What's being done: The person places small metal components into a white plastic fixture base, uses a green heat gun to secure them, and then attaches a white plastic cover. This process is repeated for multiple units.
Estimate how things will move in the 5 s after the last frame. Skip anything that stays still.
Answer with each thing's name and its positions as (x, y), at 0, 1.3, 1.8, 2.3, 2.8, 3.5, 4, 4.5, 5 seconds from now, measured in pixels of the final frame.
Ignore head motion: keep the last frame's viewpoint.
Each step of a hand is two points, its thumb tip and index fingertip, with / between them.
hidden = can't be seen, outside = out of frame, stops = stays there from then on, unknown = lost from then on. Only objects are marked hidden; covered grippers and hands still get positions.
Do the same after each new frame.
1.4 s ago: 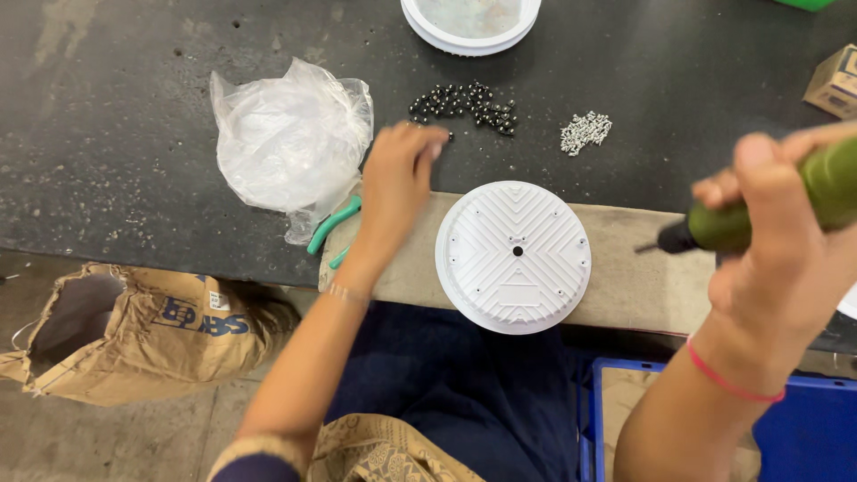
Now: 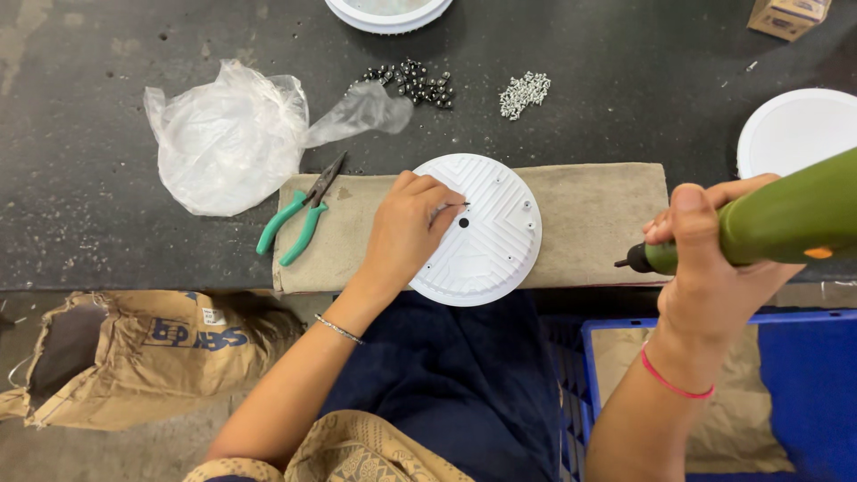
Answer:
green electric screwdriver: (777, 221) (670, 114) (537, 90) (515, 83) (497, 77) (525, 86) (492, 87) (472, 71) outside
left hand: (457, 212)/(457, 203) (430, 245)/(463, 205) (437, 243)/(456, 200) (437, 242)/(452, 197) (439, 243)/(453, 201) (430, 231)/(412, 169) (431, 232)/(406, 167) (430, 232)/(405, 164) (420, 309)/(441, 298)
right hand: (686, 190)/(707, 214) (588, 139)/(599, 163) (515, 114)/(523, 138) (506, 111)/(514, 134) (495, 121)/(504, 139) (508, 110)/(517, 135) (495, 113)/(507, 139) (469, 110)/(484, 124) (540, 173)/(534, 158)

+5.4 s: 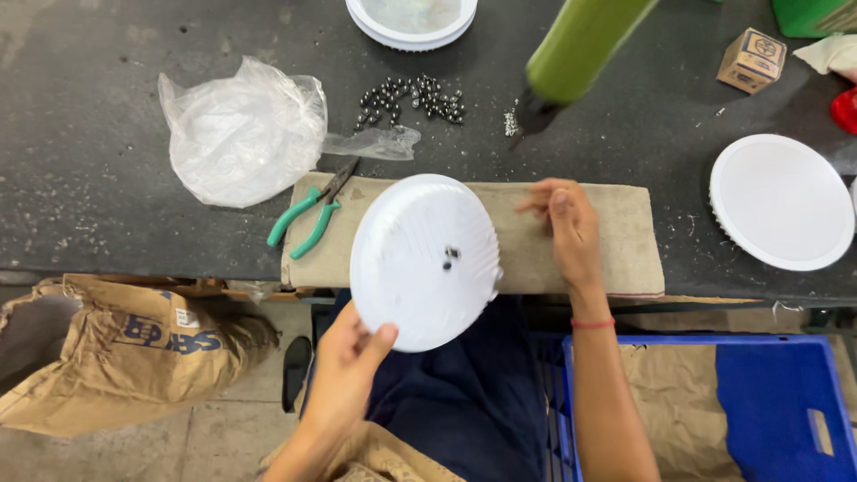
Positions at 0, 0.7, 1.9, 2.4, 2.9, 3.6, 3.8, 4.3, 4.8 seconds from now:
white round fixture base: (424, 262) (484, 226) (477, 224) stops
clear plastic bag: (246, 137) (246, 137) (230, 118) (247, 161) (295, 169) (350, 244) (368, 261) (337, 287) (438, 346)
white translucent round cover: (242, 141) (242, 141) (227, 128) (236, 158) (275, 146) (553, 229) (678, 238) (626, 234) (632, 212)
left hand: (394, 327)/(397, 299) (414, 267)/(437, 254) (124, 118)/(138, 115) (214, 195)/(214, 183) (250, 214)/(243, 194) (322, 262)/(309, 234) (359, 291)/(339, 212) (321, 292)/(333, 254) (455, 327)/(450, 336)
right hand: (561, 191)/(534, 192) (557, 203)/(557, 195) (226, 171)/(218, 115) (250, 244)/(249, 235) (297, 223)/(287, 198) (572, 287)/(562, 254) (662, 313)/(642, 269) (643, 307)/(653, 305) (509, 436)/(524, 347)

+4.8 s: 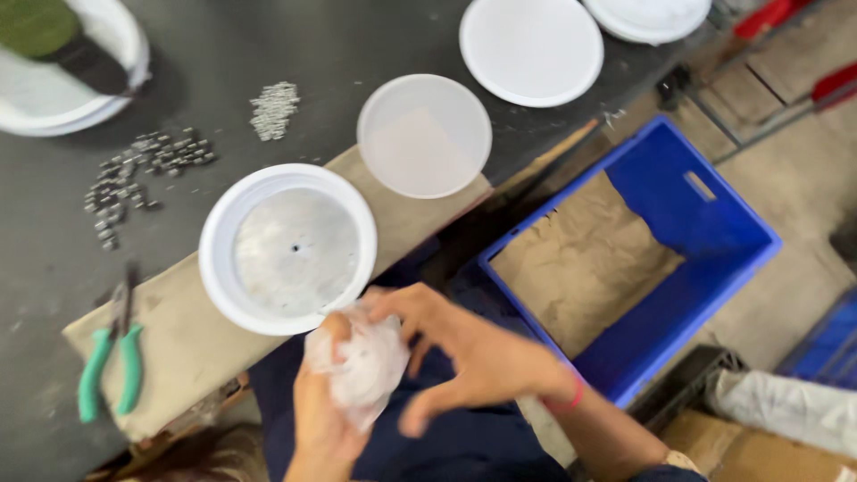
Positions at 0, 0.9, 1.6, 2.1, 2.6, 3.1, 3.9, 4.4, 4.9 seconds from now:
white round fixture base: (288, 249) (288, 249) (288, 249) (288, 249) (288, 249) (272, 256) (234, 277) stops
white translucent round cover: (424, 135) (424, 135) (424, 135) (424, 135) (424, 135) (424, 135) (426, 132) (570, 42) (502, 183)
left hand: (341, 347)/(343, 357) (436, 339)/(450, 326) (493, 358)/(504, 341) (531, 391)/(546, 374) (212, 298)/(165, 274) (221, 280)/(177, 259) (207, 322)/(143, 301) (180, 393)/(114, 370) (242, 387)/(209, 351)
right hand: (424, 418)/(390, 330) (533, 138)/(525, 128) (489, 230)/(489, 223) (415, 241)/(417, 240) (482, 283)/(479, 290) (377, 219)/(375, 204) (417, 199)/(415, 180) (651, 134)/(636, 80) (548, 213)/(554, 203)

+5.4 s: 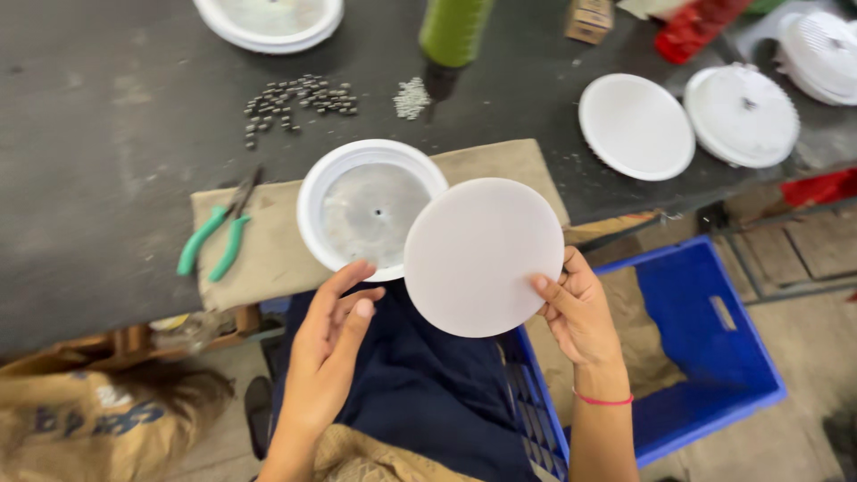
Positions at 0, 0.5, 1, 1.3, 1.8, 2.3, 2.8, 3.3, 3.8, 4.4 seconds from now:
white translucent round cover: (483, 257) (427, 247) (389, 282) (449, 279) (419, 296) (394, 308) (385, 282) (382, 266) (389, 227) (383, 205)
left hand: (365, 307)/(364, 266) (316, 284)/(342, 246) (231, 277)/(302, 215) (311, 302)/(348, 222) (345, 312)/(327, 280) (336, 327)/(326, 298) (297, 306)/(287, 280) (299, 295)/(285, 264) (319, 254)/(310, 226) (330, 229)/(313, 202)
right hand: (540, 277)/(544, 260) (485, 265)/(493, 246) (461, 283)/(470, 290) (482, 277)/(495, 279) (459, 297)/(477, 288) (457, 309)/(468, 303) (464, 291)/(477, 263) (467, 275)/(472, 257) (469, 232)/(465, 212) (456, 211)/(453, 188)

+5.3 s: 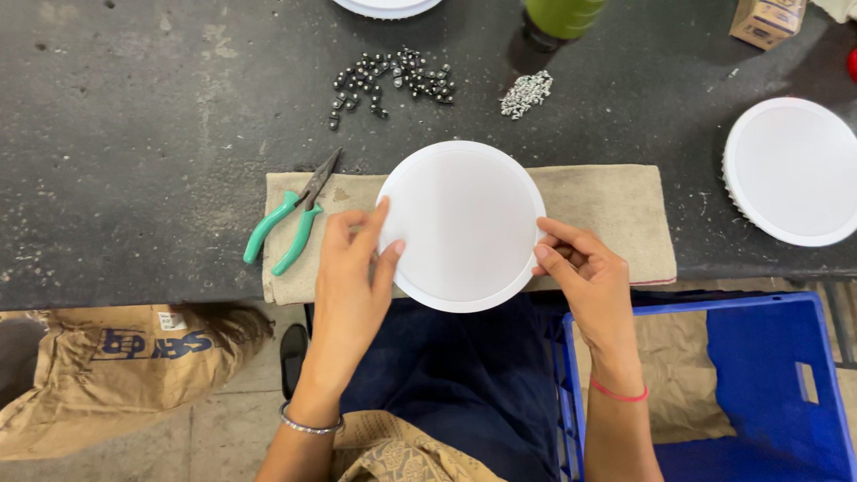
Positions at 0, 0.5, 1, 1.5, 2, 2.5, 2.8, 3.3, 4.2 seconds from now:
white round fixture base: (462, 226) (461, 223) (459, 225) (451, 276) (503, 261) (471, 314) (469, 318) stops
white translucent round cover: (462, 225) (461, 223) (459, 225) (451, 276) (503, 281) hidden hidden hidden hidden
left hand: (401, 249)/(386, 206) (351, 220)/(330, 174) (399, 214)/(379, 170) (419, 244)/(383, 225) (452, 290)/(476, 253) (447, 351)/(477, 333) (453, 352)/(480, 336) (443, 352)/(474, 337) (449, 367)/(471, 341)
right hand: (539, 251)/(540, 222) (578, 248)/(576, 227) (517, 267)/(537, 222) (518, 306)/(528, 256) (533, 271)/(591, 220) (496, 330)/(500, 297) (487, 336)/(492, 304) (487, 337)/(491, 307) (482, 346)/(491, 308)

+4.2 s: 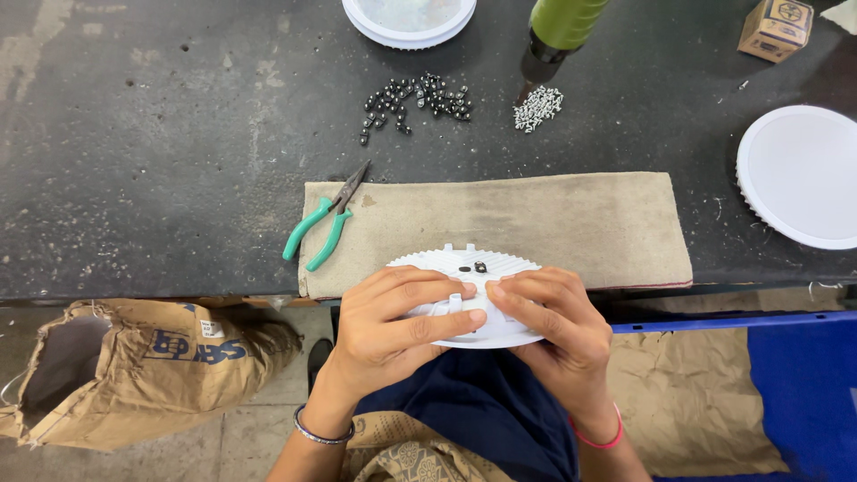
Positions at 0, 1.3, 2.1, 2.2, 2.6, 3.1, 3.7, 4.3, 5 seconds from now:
white round fixture base: (474, 297) (473, 295) (446, 221) (445, 220) (458, 233) (490, 267) (491, 274) (481, 286) (481, 291)
white translucent round cover: hidden hidden (449, 234) (448, 233) (463, 247) hidden hidden hidden hidden
small black metal clip: (481, 268) (478, 265) hidden hidden hidden (479, 245) (481, 248) hidden hidden
left hand: (459, 344)/(477, 314) (456, 336)/(474, 311) (417, 235)/(405, 203) (414, 230)/(403, 201) (432, 253)/(423, 224) (469, 302)/(489, 275) (475, 308)/(492, 282) (478, 308)/(471, 258) (490, 316)/(486, 259)
right hand: (491, 329)/(496, 289) (491, 327)/(496, 287) (461, 273)/(541, 210) (457, 267)/(539, 208) (527, 247)/(540, 211) (527, 133)/(531, 127) (531, 127)/(542, 121) (519, 313)/(514, 302) (526, 317)/(523, 309)

